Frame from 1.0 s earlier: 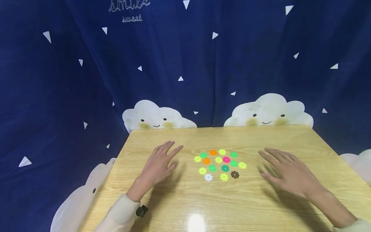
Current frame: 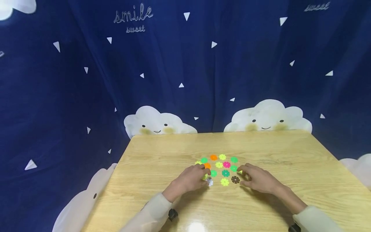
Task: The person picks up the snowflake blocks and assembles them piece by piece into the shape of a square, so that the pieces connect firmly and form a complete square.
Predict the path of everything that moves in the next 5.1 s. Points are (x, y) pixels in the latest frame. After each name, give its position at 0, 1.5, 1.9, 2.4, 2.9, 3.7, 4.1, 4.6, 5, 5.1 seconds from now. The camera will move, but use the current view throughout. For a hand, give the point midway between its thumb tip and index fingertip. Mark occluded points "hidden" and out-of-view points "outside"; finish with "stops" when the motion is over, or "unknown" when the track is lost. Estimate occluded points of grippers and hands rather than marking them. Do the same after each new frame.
white snowflake block: (209, 182) (210, 181) (213, 172) (212, 165) (215, 164) (219, 164) (220, 165) (221, 166) stops
brown snowflake block: (235, 180) (236, 179) (235, 177) (235, 170) (231, 165) (229, 163) (230, 164) stops
left hand: (210, 180) (213, 182) (216, 173) (215, 164) (218, 164) (222, 166) (223, 167) stops
right hand: (239, 177) (236, 183) (235, 182) (234, 172) (233, 164) (231, 165) (232, 166) stops

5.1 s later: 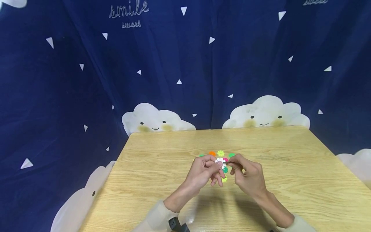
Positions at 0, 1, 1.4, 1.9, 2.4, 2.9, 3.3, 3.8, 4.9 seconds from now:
white snowflake block: (220, 164) (211, 163) (210, 162) (210, 161) (211, 161) (211, 162) stops
brown snowflake block: (229, 162) (219, 161) (218, 160) (219, 160) (218, 160) (219, 161) stops
yellow snowflake block: (224, 179) (224, 179) (224, 179) (224, 179) (224, 179) (225, 178) (231, 181) (231, 182) (231, 161)
right hand: (232, 163) (227, 162) (229, 162) (227, 170) (222, 177) (224, 178) (228, 180) (232, 180) (234, 158)

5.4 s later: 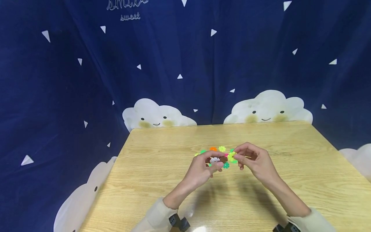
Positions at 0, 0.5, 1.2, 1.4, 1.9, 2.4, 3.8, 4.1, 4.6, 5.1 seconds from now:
white snowflake block: (214, 162) (215, 164) (214, 164) (214, 164) (213, 163) (214, 163) (214, 172) stops
yellow snowflake block: (232, 157) (230, 159) (229, 161) (229, 161) (228, 160) (229, 161) (226, 165) (225, 164) stops
right hand: (235, 154) (234, 157) (233, 159) (233, 160) (232, 160) (233, 160) (237, 154) (242, 156) (243, 161) (244, 163)

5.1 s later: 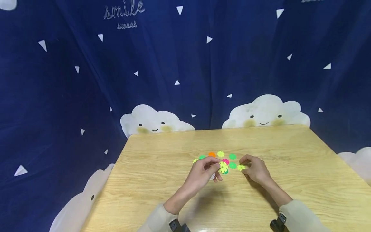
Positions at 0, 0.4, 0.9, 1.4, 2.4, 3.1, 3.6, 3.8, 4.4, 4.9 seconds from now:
white snowflake block: (212, 175) (212, 176) (212, 176) (212, 178) (214, 182) (215, 183) stops
yellow snowflake block: (223, 167) (223, 167) (223, 169) (224, 170) (225, 172) stops
yellow snowflake block: (241, 168) (244, 169) (241, 166) (234, 161) (231, 165) (231, 166) (229, 167) (229, 167) (230, 169) (229, 166)
left hand: (223, 164) (224, 165) (225, 166) (226, 167) (227, 170) stops
right hand: (242, 167) (243, 168) (242, 166) (235, 159) (233, 164) (234, 164) (232, 166) (232, 166) (234, 169) (232, 165)

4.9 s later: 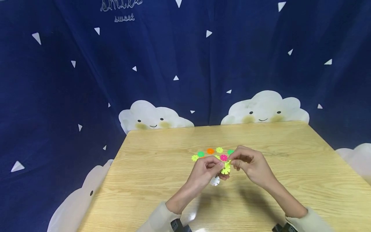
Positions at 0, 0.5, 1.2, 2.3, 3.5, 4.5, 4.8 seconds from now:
white snowflake block: (215, 180) (218, 186) (217, 185) (220, 187) (218, 186) stops
light green snowflake block: (231, 162) (231, 162) (231, 162) (231, 162) (235, 170) (232, 155) (233, 156)
right hand: (231, 162) (228, 160) (232, 150) (232, 161) (235, 168) (234, 151) (234, 153)

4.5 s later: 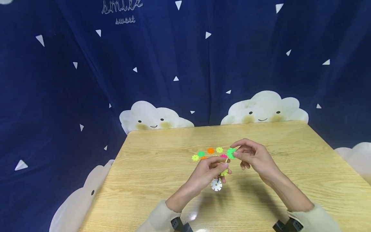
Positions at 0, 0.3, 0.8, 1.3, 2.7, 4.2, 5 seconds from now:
white snowflake block: (216, 185) (216, 185) (215, 186) (217, 187) (222, 195) stops
brown snowflake block: (220, 178) (220, 178) (219, 180) (220, 180) (222, 187) stops
yellow snowflake block: (224, 171) (224, 172) (224, 173) (224, 174) (222, 178) (218, 176) (219, 177)
yellow snowflake block: (226, 162) (226, 162) (226, 164) (226, 165) (223, 169) (216, 168) (218, 169)
light green snowflake block: (231, 153) (232, 154) (230, 158) (228, 159) (224, 162) (216, 160) (218, 161)
left hand: (231, 162) (231, 162) (231, 165) (231, 166) (225, 163) (219, 159) (220, 159)
right hand: (234, 151) (233, 152) (231, 155) (228, 156) (223, 156) (223, 166) (226, 174)

